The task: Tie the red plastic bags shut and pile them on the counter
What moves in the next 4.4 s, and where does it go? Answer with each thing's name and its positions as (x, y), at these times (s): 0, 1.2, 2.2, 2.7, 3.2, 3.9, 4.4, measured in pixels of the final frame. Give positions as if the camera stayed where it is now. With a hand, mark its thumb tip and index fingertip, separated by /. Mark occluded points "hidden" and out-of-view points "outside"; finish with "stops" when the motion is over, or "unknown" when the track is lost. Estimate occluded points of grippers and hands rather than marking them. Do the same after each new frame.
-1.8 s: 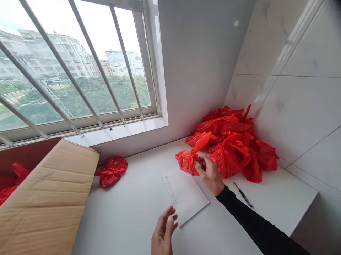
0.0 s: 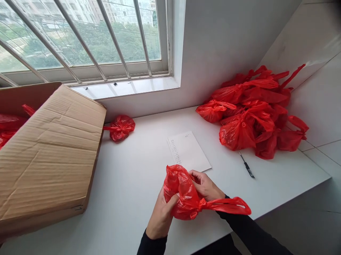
small knotted red plastic bag: (182, 193) (181, 197) (177, 195) (177, 199) (175, 196) (172, 187) (171, 187)
left hand: (180, 191)/(180, 177) (171, 187)/(175, 180) (163, 185)/(172, 180) (165, 187)/(171, 182) (172, 191)/(174, 183) (172, 192)/(175, 183) (175, 195)/(178, 189)
right hand: (185, 183)/(181, 179) (188, 184)/(181, 178) (186, 188)/(180, 187) (186, 201)/(177, 184) (190, 198)/(181, 174) (187, 192)/(183, 177) (188, 191)/(185, 185)

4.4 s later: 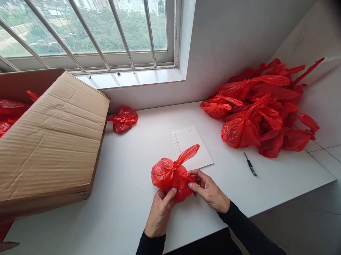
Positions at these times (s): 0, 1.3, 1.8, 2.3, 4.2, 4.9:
small knotted red plastic bag: (172, 178) (143, 119) (137, 113) (141, 116) stops
round knotted red plastic bag: (217, 107) (217, 107) (217, 107) (217, 107) (180, 188) (181, 183)
left hand: (176, 186)/(179, 181) (145, 129)/(134, 118) (147, 120)/(147, 114) (148, 123)/(146, 117) unknown

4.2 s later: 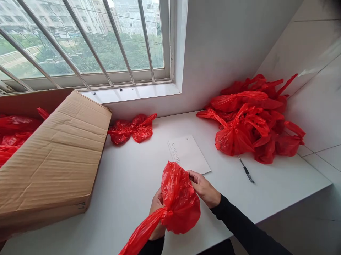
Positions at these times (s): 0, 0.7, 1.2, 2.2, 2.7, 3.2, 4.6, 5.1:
round knotted red plastic bag: (180, 198) (180, 192) (179, 185) (180, 184) (180, 184) (174, 187) (157, 122) (163, 123)
right hand: (182, 181)/(179, 180) (188, 175)/(184, 173) (189, 180)/(184, 172) (188, 185)/(183, 170) (189, 182)/(184, 170) (185, 183)/(179, 177) unknown

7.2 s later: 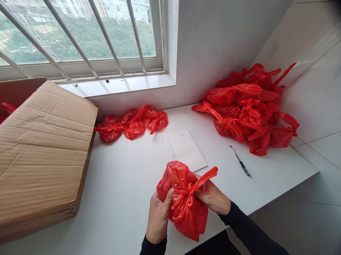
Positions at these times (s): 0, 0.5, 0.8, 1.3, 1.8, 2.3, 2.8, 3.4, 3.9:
large knotted red plastic bag: (183, 198) (182, 194) (180, 191) (175, 191) (182, 189) (182, 188) (178, 186) (171, 193) (117, 175)
left hand: (173, 187)/(176, 181) (171, 189)/(169, 176) (175, 193)/(173, 178) (161, 186)/(166, 177) (176, 192)/(175, 184) (183, 199)/(175, 179) (173, 192)/(172, 179) (169, 195)/(166, 183) (119, 183)/(101, 173)
right hand: (188, 192)/(181, 184) (191, 184)/(186, 182) (193, 180)/(185, 179) (191, 194)/(181, 179) (193, 181)/(184, 182) (191, 183)/(184, 182) (190, 187)/(183, 180) (183, 193)/(175, 179) (182, 189)/(176, 184)

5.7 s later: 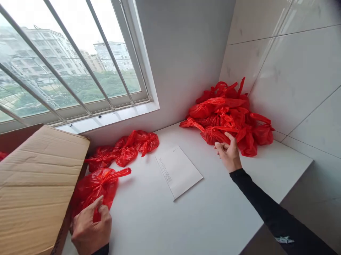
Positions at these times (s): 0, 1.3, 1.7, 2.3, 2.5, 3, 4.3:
large knotted red plastic bag: (96, 191) (108, 172) (110, 156) (159, 134) (163, 138) (161, 139) (160, 138)
red plastic bag with long loop handle: (215, 135) hidden (187, 158) (185, 157) (184, 157) (186, 160) (188, 153)
left hand: (101, 207)/(102, 199) (97, 182)/(95, 181) (103, 160)/(100, 159) (159, 128)/(156, 128) (167, 135)/(163, 132) (170, 145)/(164, 138) (165, 163)/(164, 157)

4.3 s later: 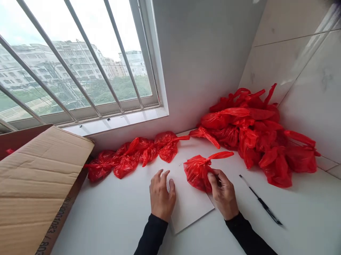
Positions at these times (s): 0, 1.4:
red plastic bag with long loop handle: (199, 173) (149, 224)
left hand: (170, 180)/(170, 171) (138, 227)/(148, 202)
right hand: (209, 175)/(207, 177) (171, 199)/(166, 193)

